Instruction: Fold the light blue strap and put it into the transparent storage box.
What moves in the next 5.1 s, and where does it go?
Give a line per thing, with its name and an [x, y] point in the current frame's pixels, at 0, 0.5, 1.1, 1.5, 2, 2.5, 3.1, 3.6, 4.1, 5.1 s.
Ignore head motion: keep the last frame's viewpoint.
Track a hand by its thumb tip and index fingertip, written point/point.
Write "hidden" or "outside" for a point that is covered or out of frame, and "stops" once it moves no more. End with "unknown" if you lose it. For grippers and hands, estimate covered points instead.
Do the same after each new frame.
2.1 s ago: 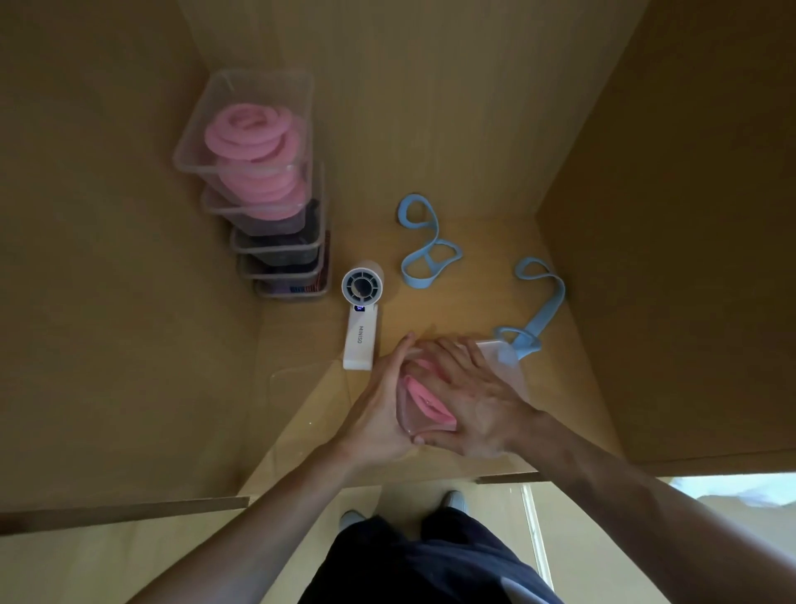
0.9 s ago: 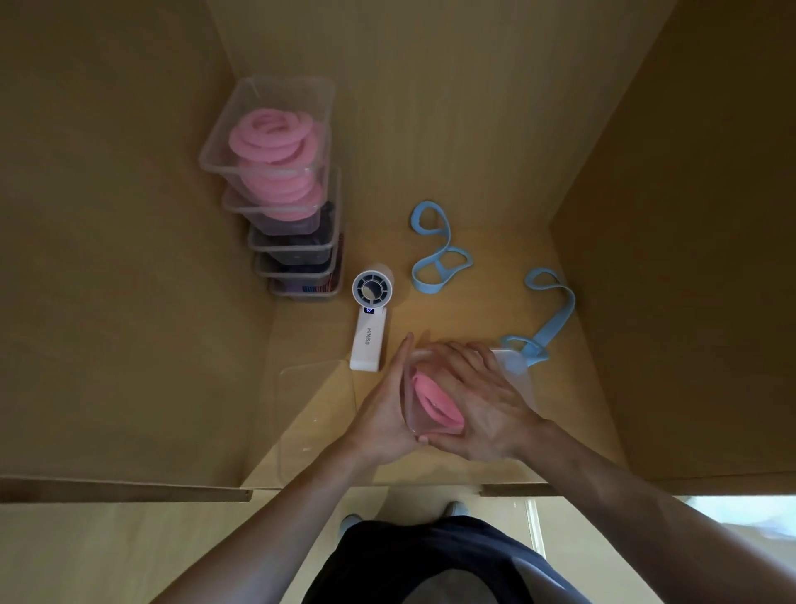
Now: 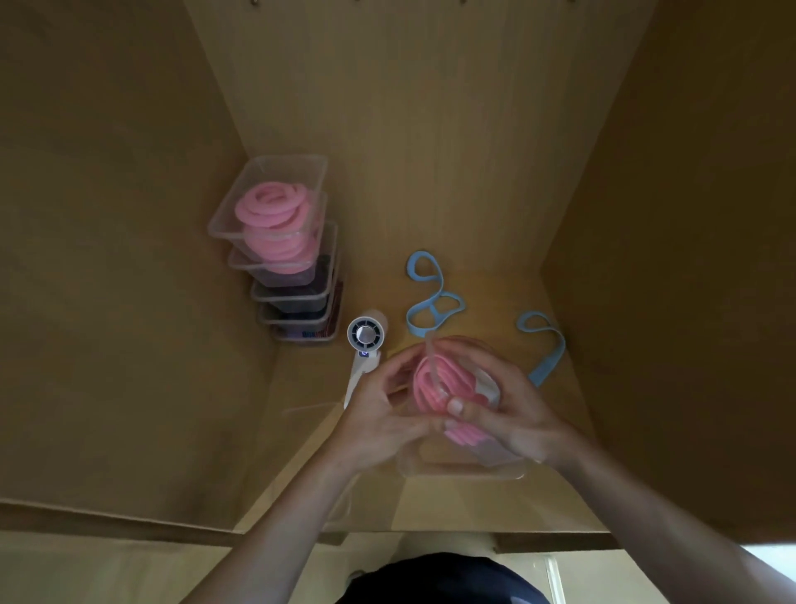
clear box with pink straps: [465, 401] [475, 401] [445, 361] [445, 342] [439, 362] [403, 305] [258, 151] [253, 168] [240, 174] [240, 174]
left hand: [450, 425]/[433, 350] [463, 404]/[436, 334] [409, 352]/[402, 327] [379, 335]/[393, 327] [383, 382]/[377, 377] [349, 333]/[318, 284] [239, 179]/[177, 152] [232, 186]/[168, 165] [249, 347]/[227, 325] [321, 509]/[328, 458]
right hand: [442, 395]/[437, 345] [462, 377]/[440, 337] [516, 352]/[524, 361] [511, 337]/[502, 341] [500, 353]/[503, 364] [467, 263]/[477, 276] [314, 125]/[302, 89] [300, 111]/[303, 92] [395, 224]/[388, 211] [534, 374]/[542, 390]

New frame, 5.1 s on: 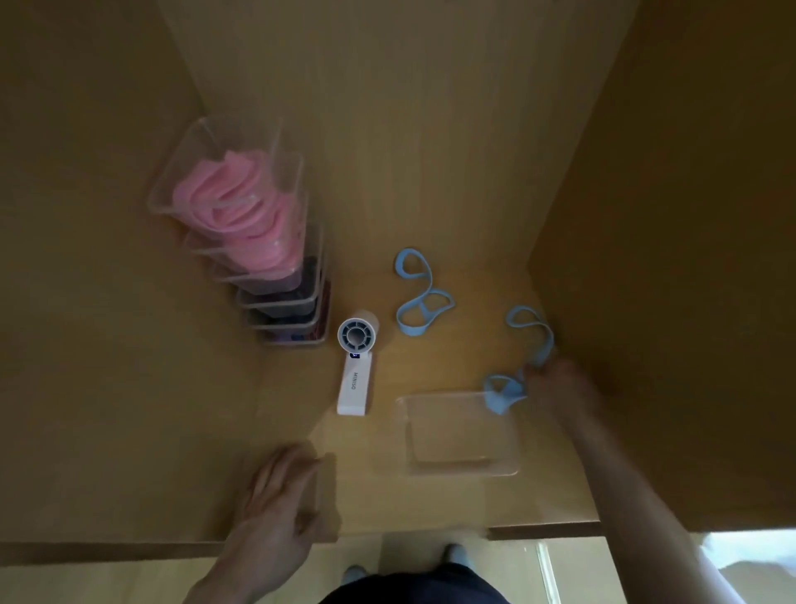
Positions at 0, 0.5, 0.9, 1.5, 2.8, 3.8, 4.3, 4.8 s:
light blue strap: [540, 356] [528, 360] [555, 276] [530, 156] [388, 348] [443, 374] [472, 338] [445, 377]
light blue strap: [424, 293] [424, 293] [424, 293] [424, 293] [422, 280] [501, 232] [487, 385] [531, 357]
left hand: [319, 514]/[324, 463] [391, 443]/[392, 449] [397, 401]/[372, 385] [471, 316]/[461, 324] [395, 386]/[413, 366] [438, 345]/[473, 372] [465, 313]/[488, 330] [446, 339]/[501, 360]
right hand: [525, 369]/[534, 384] [525, 345]/[528, 335] [532, 242]/[537, 230] outside [412, 320]/[413, 318] [505, 155]/[488, 198] [505, 396]/[487, 423] [561, 372]/[552, 402]

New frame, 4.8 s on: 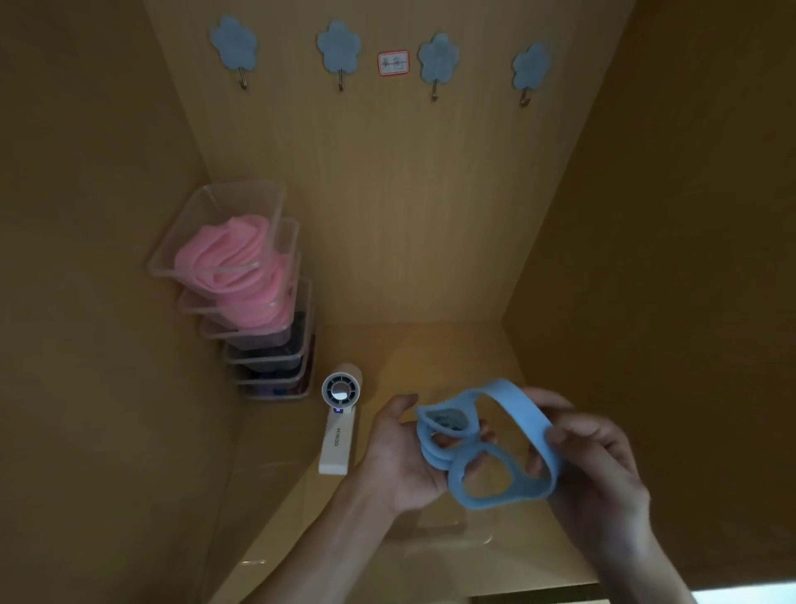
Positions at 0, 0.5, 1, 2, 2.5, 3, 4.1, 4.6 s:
light blue strap: [438, 442] [400, 374] [399, 357] [468, 420] [422, 441] [422, 425] [419, 429] [431, 452]
light blue strap: [512, 417] [491, 444] [488, 439] [466, 368] [449, 382] [436, 416] [428, 427] [434, 453]
left hand: [431, 398]/[483, 418] [432, 408]/[439, 378] [437, 400]/[441, 374] [452, 361]/[485, 397] [437, 409]/[457, 413] [444, 410]/[454, 413] [435, 404]/[431, 416] [436, 439]/[445, 441]
right hand: [543, 437]/[536, 466] [585, 448]/[552, 465] [559, 487]/[539, 485] [487, 323]/[479, 325] [474, 345]/[465, 340] [443, 390]/[430, 391] [449, 423]/[448, 432] [431, 437]/[442, 422]

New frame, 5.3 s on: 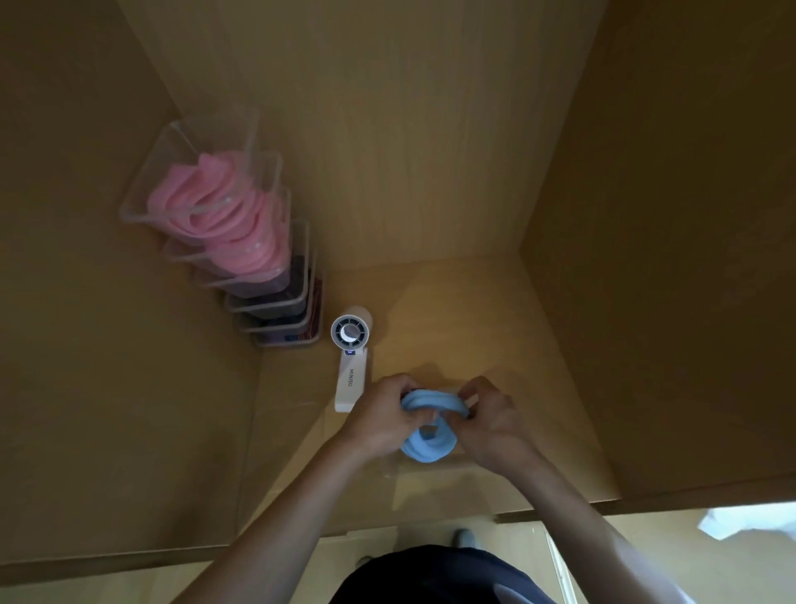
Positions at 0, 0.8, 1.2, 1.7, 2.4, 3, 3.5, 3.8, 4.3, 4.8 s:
transparent plastic lid: hidden hidden [288, 450] [281, 469] [288, 481] [440, 424] [436, 423] [434, 420] [430, 419] [433, 426]
left hand: [439, 409]/[424, 404] [431, 443]/[424, 406] [378, 460]/[375, 426] [299, 556]/[281, 509] [261, 515]/[240, 469] [375, 416]/[382, 412] [378, 415]/[380, 399] [378, 419]/[380, 383] [407, 419]/[381, 382] [450, 479]/[415, 390]
right hand: [447, 410]/[459, 397] [446, 434]/[461, 424] [423, 436]/[425, 425] [302, 524]/[317, 461] [322, 453]/[314, 461] [492, 409]/[494, 390] [488, 388]/[484, 377] [487, 395]/[475, 368] [466, 401]/[461, 364] [460, 412]/[450, 378]

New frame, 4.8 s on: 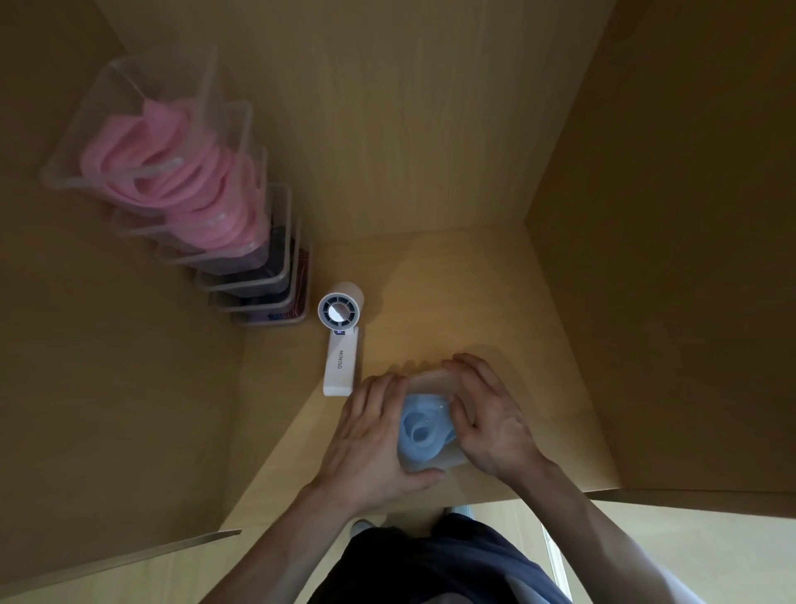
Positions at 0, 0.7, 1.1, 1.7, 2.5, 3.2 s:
light blue strap: [425, 427] [425, 427] [426, 433] [310, 339] [78, 51] [52, 60]
light blue strap: [425, 427] [425, 427] [426, 433] [310, 339] [78, 51] [52, 60]
transparent storage box: [428, 422] [428, 422] [433, 429] [317, 319] [50, 43] outside
transparent plastic lid: [427, 416] [429, 420] [433, 422] [327, 302] [86, 45] [44, 33]
left hand: [444, 472]/[408, 376] [452, 468]/[409, 372] [427, 481]/[412, 380] [364, 409]/[297, 299] [96, 102]/[40, 48] [112, 159]/[3, 56]
right hand: [456, 400]/[446, 363] [427, 423]/[426, 368] [452, 409]/[458, 364] [388, 274]/[393, 213] outside outside

